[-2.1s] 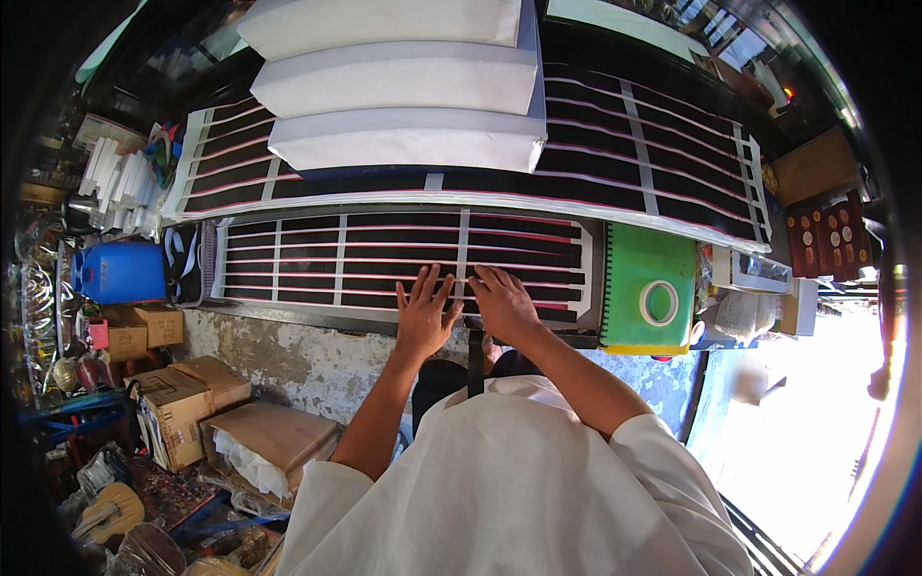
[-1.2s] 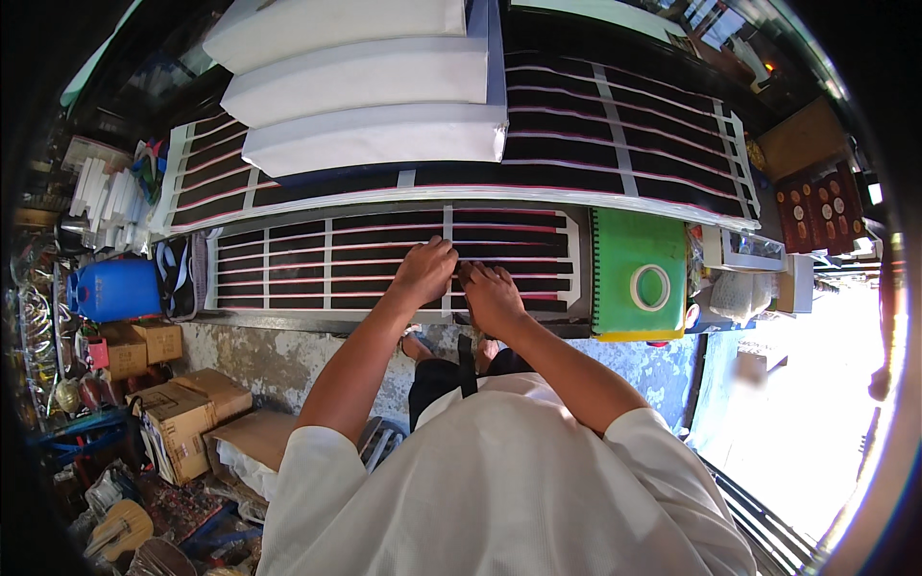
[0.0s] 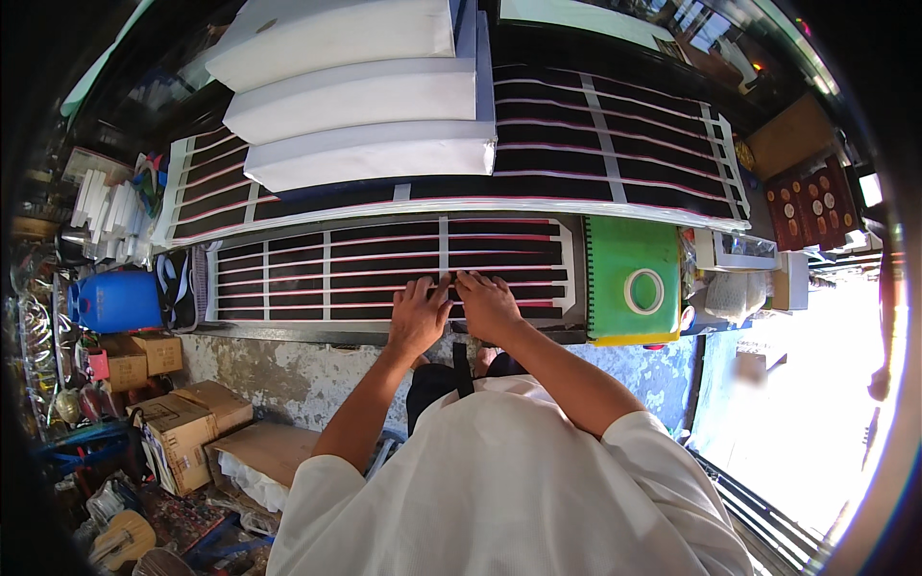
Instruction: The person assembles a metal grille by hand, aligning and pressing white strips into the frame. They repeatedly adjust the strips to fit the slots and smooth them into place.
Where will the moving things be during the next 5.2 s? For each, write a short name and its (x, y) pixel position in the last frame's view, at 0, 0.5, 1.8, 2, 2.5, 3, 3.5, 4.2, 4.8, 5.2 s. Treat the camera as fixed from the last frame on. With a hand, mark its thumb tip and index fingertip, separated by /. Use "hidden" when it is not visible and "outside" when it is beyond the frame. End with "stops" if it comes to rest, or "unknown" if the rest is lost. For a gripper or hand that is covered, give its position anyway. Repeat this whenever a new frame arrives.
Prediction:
left hand: (449, 304)/(445, 280) (438, 294)/(426, 273) (347, 287)/(327, 268) (348, 282)/(327, 263) (346, 282)/(327, 264) (347, 282)/(327, 264) (347, 283)/(326, 264) (438, 274)/(432, 256) stops
right hand: (471, 312)/(460, 286) (474, 304)/(466, 282) (556, 234)/(556, 229) (560, 250)/(559, 241) (558, 261)/(556, 246) (556, 264)/(555, 246) (556, 266)/(555, 246) (471, 273)/(460, 259) (466, 268)/(456, 256) (467, 268)/(456, 256)

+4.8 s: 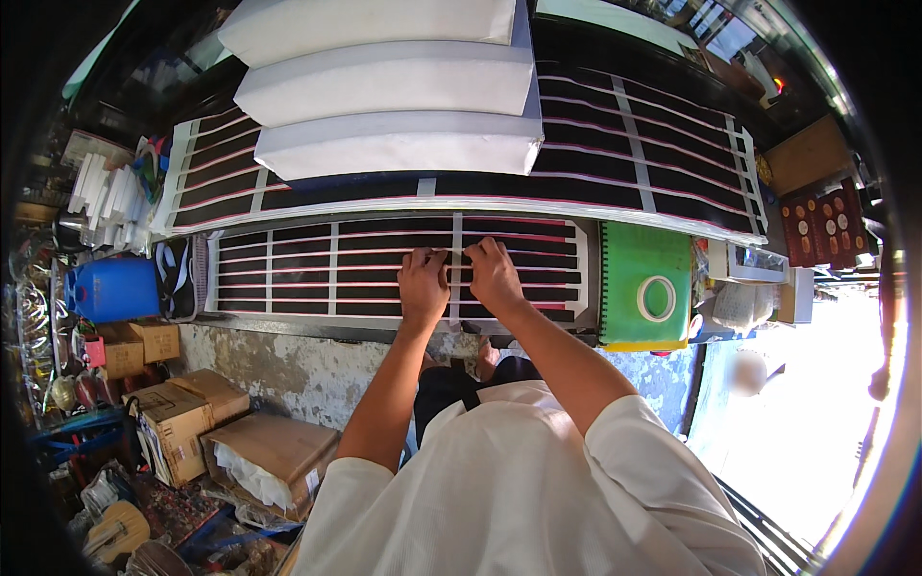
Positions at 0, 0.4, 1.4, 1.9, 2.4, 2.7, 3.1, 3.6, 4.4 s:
left hand: (444, 266)/(444, 251) (443, 266)/(443, 252) (441, 273)/(441, 260) (452, 264)/(452, 256) (451, 262)/(453, 254) (449, 262)/(450, 253) (445, 266)/(446, 253) (464, 289)/(452, 260) (363, 258)/(342, 237)
right hand: (477, 266)/(468, 254) (478, 266)/(468, 254) (483, 284)/(473, 266) (482, 286)/(474, 269) (481, 285)/(473, 267) (484, 286)/(474, 267) (482, 286)/(474, 269) (480, 287)/(471, 268) (562, 251)/(580, 237)

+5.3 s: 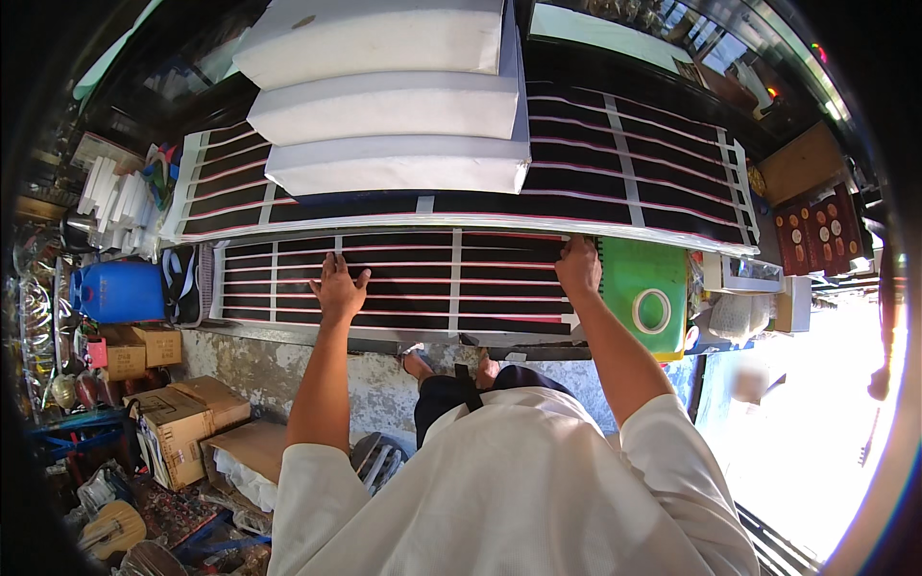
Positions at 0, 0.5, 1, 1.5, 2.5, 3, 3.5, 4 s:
left hand: (367, 271)/(338, 254) (366, 272)/(338, 255) (432, 286)/(413, 257) (458, 290)/(443, 260) (442, 267)/(443, 250) (442, 258)/(444, 247) stops
right hand: (565, 254)/(569, 248) (566, 256)/(570, 248) (510, 281)/(498, 258) (485, 285)/(473, 261) (490, 287)/(474, 262) (488, 288)/(473, 262) (488, 291)/(469, 261) (482, 287)/(472, 254)

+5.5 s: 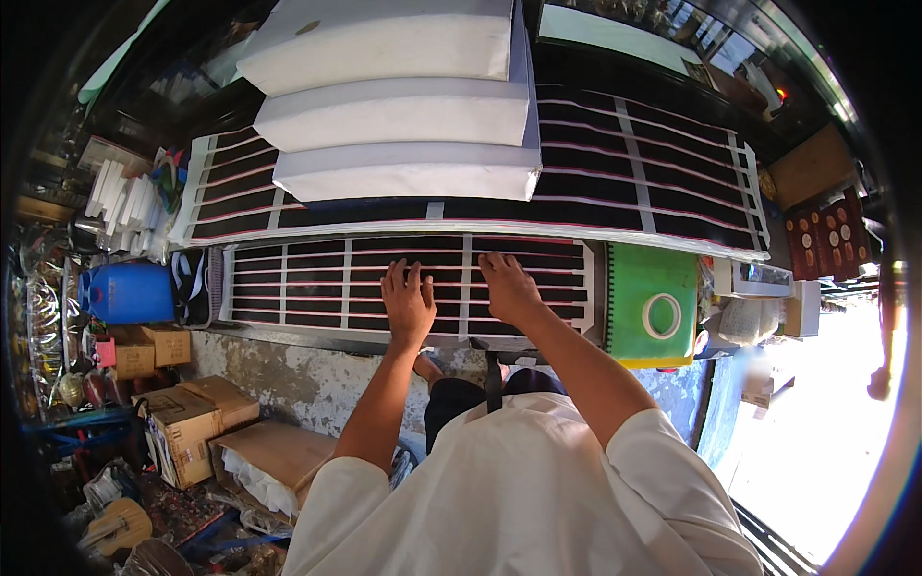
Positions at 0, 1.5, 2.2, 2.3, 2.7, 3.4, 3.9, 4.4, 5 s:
left hand: (432, 279)/(421, 263) (465, 265)/(464, 256) (467, 265)/(467, 254) (467, 267)/(466, 254) (459, 267)/(458, 253) (463, 266)/(462, 256) (468, 268)/(467, 252) (454, 262)/(459, 249) (425, 269)/(421, 248)
right hand: (496, 297)/(483, 257) (493, 297)/(485, 267) (493, 295)/(486, 268) (495, 296)/(485, 267) (495, 298)/(485, 261) (492, 301)/(486, 261) (493, 299)/(485, 269) (519, 318)/(514, 287) (565, 308)/(570, 292)

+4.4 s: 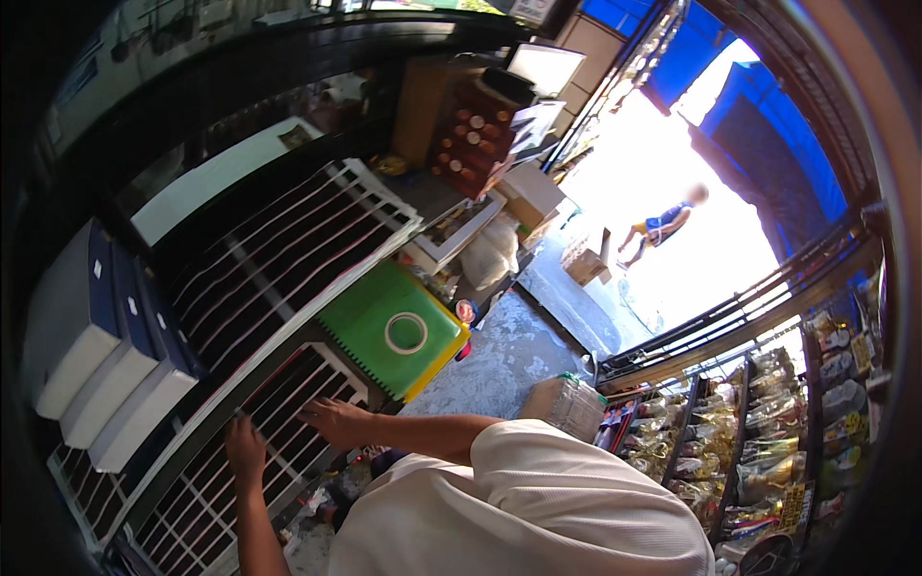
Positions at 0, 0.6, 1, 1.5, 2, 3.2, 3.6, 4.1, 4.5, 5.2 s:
black fabric strip: (207, 450) (207, 450) (207, 450) (207, 450) (210, 451) (208, 455) (200, 454) (177, 471) stops
left hand: (254, 432)/(249, 420) (244, 453)/(229, 440) (237, 479)/(213, 474) (235, 466)/(207, 464) (242, 452)/(210, 447) (248, 452)/(222, 438) (246, 450)/(219, 436) (245, 449)/(216, 441) (245, 450)/(219, 442) (265, 434)/(234, 425)
right hand: (323, 431)/(299, 414) (345, 394)/(339, 380) (337, 380)/(338, 369) (318, 355)/(318, 333) (312, 356)/(318, 334) (305, 345)/(299, 330) (312, 345)/(305, 330) (304, 387)/(287, 377) (294, 410)/(276, 402) (295, 422)/(279, 410)

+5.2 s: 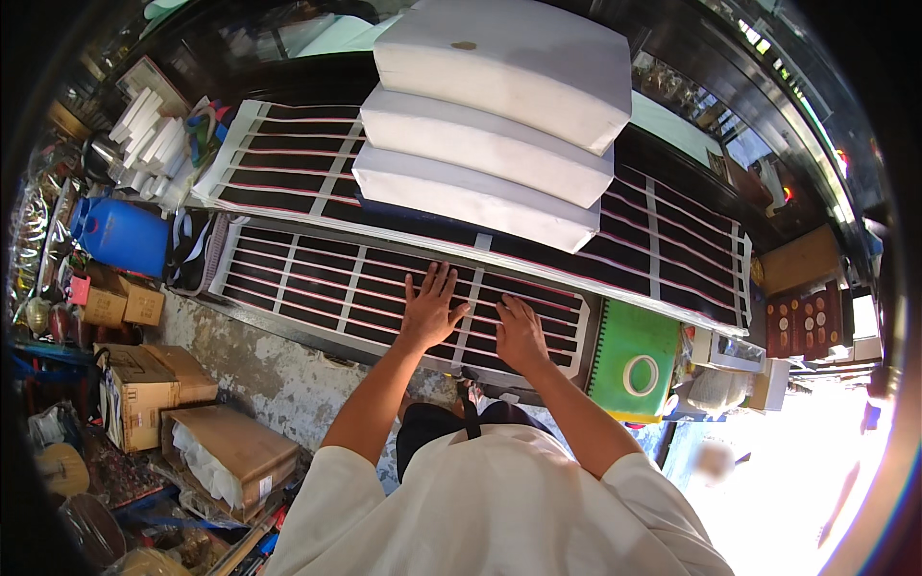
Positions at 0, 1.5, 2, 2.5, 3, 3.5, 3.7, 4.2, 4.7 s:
left hand: (467, 306)/(451, 271) (477, 310)/(469, 275) (478, 311)/(472, 275) (479, 311)/(472, 276) (480, 311)/(472, 275) (479, 310)/(472, 274) (480, 311)/(470, 273) (479, 312)/(462, 273) (479, 312)/(462, 274)
right hand: (500, 326)/(499, 305) (485, 300)/(487, 277) (479, 278)/(479, 267) (490, 280)/(483, 271) (492, 279)/(485, 273) (500, 286)/(496, 280) (497, 298)/(493, 288) stops

